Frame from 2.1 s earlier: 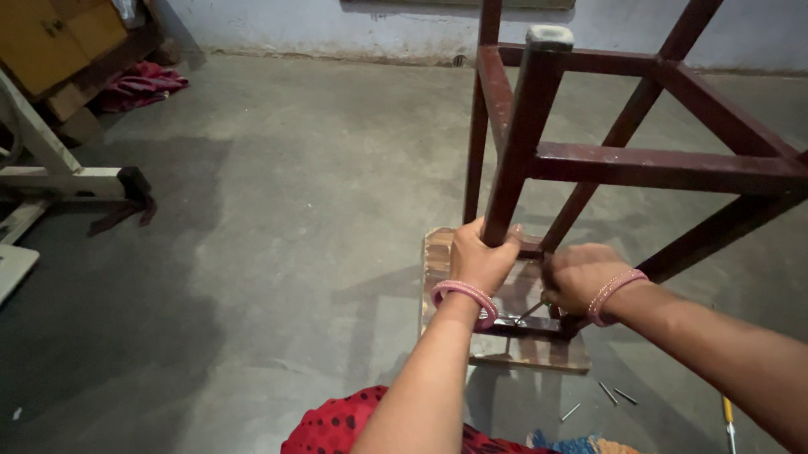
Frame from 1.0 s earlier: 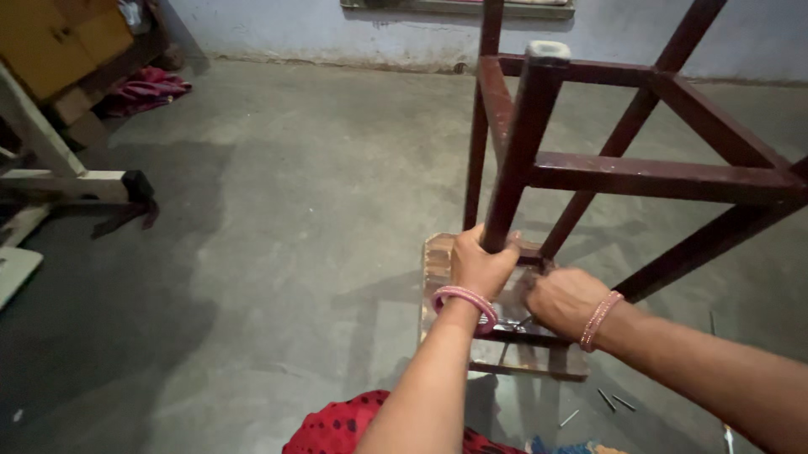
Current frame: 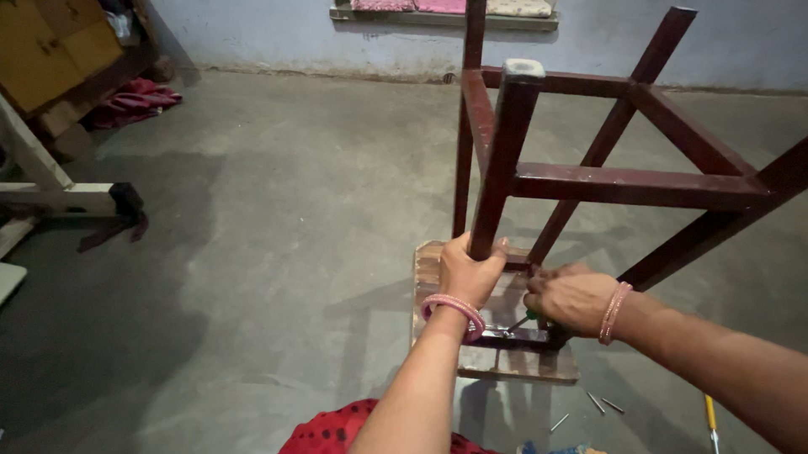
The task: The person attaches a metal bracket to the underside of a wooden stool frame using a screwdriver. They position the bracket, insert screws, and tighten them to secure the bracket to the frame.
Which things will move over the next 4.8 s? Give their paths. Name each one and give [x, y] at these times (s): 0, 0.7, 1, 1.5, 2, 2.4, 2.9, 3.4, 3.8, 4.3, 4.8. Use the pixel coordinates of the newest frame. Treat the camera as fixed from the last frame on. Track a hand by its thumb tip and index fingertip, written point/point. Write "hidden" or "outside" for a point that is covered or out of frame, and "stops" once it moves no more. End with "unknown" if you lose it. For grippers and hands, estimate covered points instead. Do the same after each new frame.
right hand: [551, 316]/[543, 304] [528, 304]/[532, 295] [542, 309]/[522, 292] [532, 313]/[540, 300] [532, 298]/[510, 283] [538, 315]/[532, 310] [533, 311]/[542, 306] [551, 315]/[549, 308] [541, 313]/[541, 305] [528, 315]/[535, 295] [545, 320]/[544, 314]

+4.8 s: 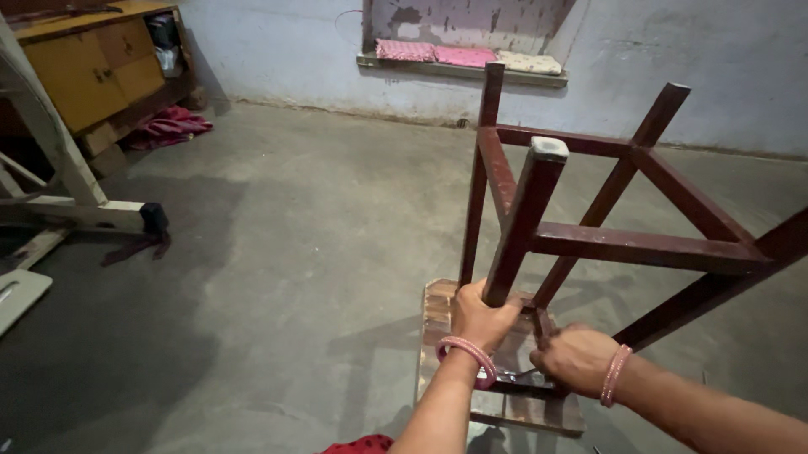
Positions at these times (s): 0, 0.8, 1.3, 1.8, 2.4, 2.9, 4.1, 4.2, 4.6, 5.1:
right hand: [553, 368]/[552, 362] [548, 354]/[544, 346] [543, 363]/[541, 362] [513, 345]/[510, 340] [520, 356]/[519, 349] [541, 359]/[541, 360] [539, 370]/[539, 370] [541, 374]/[536, 375] [559, 365]/[555, 359] [564, 367]/[555, 371]

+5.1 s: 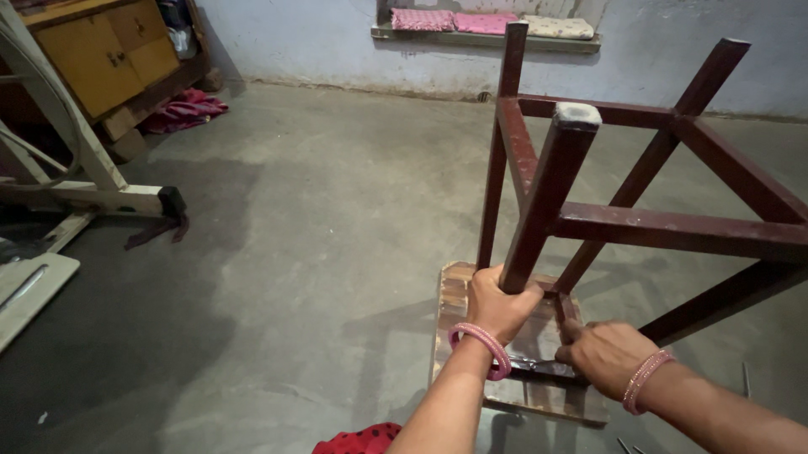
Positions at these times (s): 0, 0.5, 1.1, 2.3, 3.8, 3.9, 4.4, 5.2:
green-handled screwdriver: [561, 361] [558, 364] [559, 364] [564, 364] [550, 352] [548, 358] [604, 402] [713, 433]
silver screw: [529, 363] [530, 364] [529, 363] [529, 363] [530, 364] [528, 368] [558, 369] [558, 369]
left hand: [535, 284]/[525, 292] [537, 287]/[526, 293] [537, 288]/[528, 295] [534, 283]/[525, 292] [527, 288]/[519, 296] [529, 286]/[518, 294] [539, 330]/[500, 299] [547, 356]/[526, 359]
right hand: [585, 359]/[575, 361] [588, 363]/[572, 362] [598, 375]/[567, 361] [587, 375]/[569, 368] [562, 339]/[561, 331] [551, 343]/[547, 330] [614, 419]/[602, 397] [703, 442]/[709, 421]

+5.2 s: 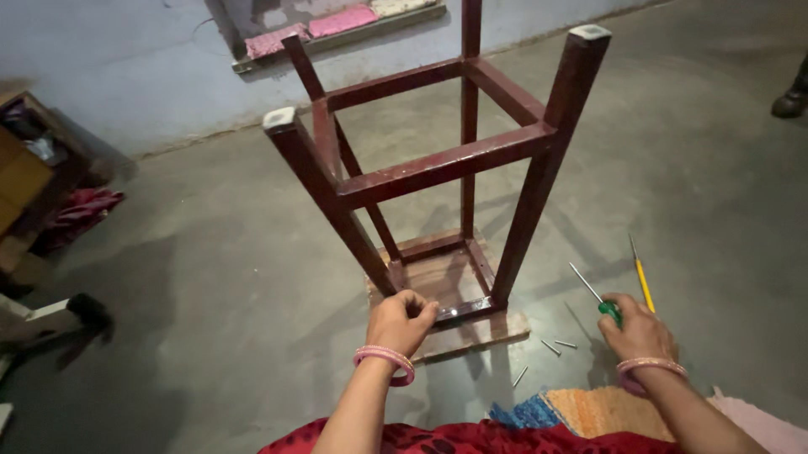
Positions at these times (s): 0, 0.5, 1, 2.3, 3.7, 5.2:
maroon stool with wooden seat: [439, 202] [439, 202] [439, 202] [431, 198] [425, 213] [406, 205]
left hand: [436, 305]/[425, 314] [437, 304]/[427, 309] [432, 301]/[423, 310] [380, 268]/[384, 287] [420, 341]/[397, 343] [431, 346]/[415, 347]
right hand: [604, 317]/[607, 297] [605, 334]/[607, 316] [594, 321]/[598, 298] [504, 253]/[509, 237] [506, 307]/[506, 301] [487, 264]/[497, 235]

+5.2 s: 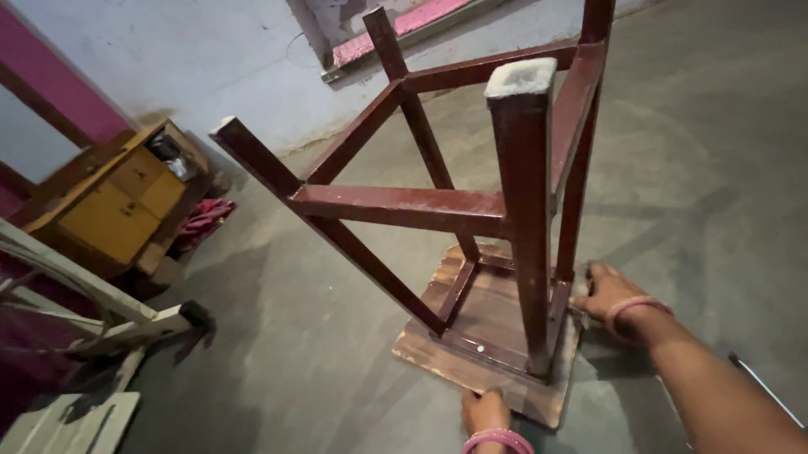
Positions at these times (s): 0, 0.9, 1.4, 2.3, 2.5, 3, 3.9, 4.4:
maroon stool with wooden seat: [473, 221] [478, 204] [505, 207] [491, 210] [485, 211] [462, 216] [454, 232] [494, 211]
left hand: [493, 389]/[476, 384] [486, 380]/[478, 360] [475, 394]/[469, 384] [463, 376]/[430, 358] [449, 365]/[424, 341] [438, 349]/[422, 349] [475, 360]/[438, 349] [448, 347]/[437, 317]
right hand: [573, 299]/[590, 263] [585, 291]/[589, 262] [604, 337]/[621, 305] [607, 358]/[610, 353] [603, 378]/[607, 376] [585, 417]/[578, 410] [571, 297]/[578, 267] [592, 343]/[613, 300]

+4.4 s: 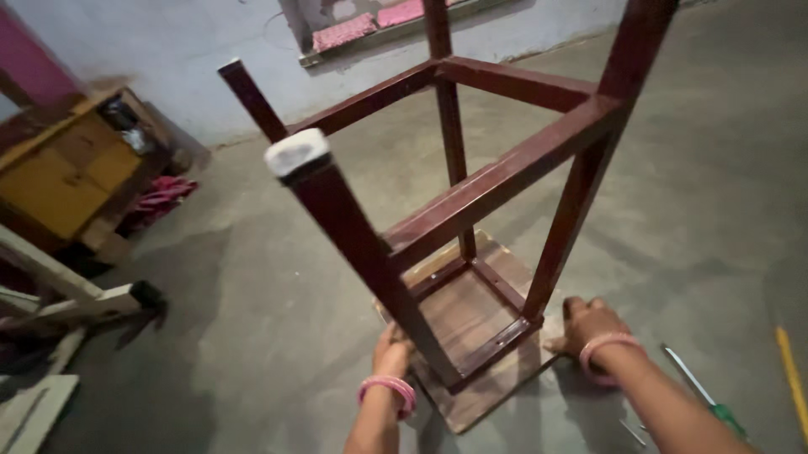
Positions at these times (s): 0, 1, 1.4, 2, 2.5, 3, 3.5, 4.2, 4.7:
left hand: [414, 341]/[406, 311] [409, 345]/[419, 332] [425, 358]/[420, 332] [433, 358]/[419, 345] [429, 354]/[419, 346] [430, 354]/[419, 348] [429, 355]/[416, 347] [447, 372]/[428, 362] [432, 378]/[436, 355]
right hand: [545, 345]/[568, 306] [564, 383]/[586, 358] [572, 387]/[594, 359] [540, 369]/[557, 358] [538, 372]/[555, 353] [532, 362]/[556, 349] [533, 361]/[556, 350] [642, 425]/[641, 410] [603, 437]/[610, 421]

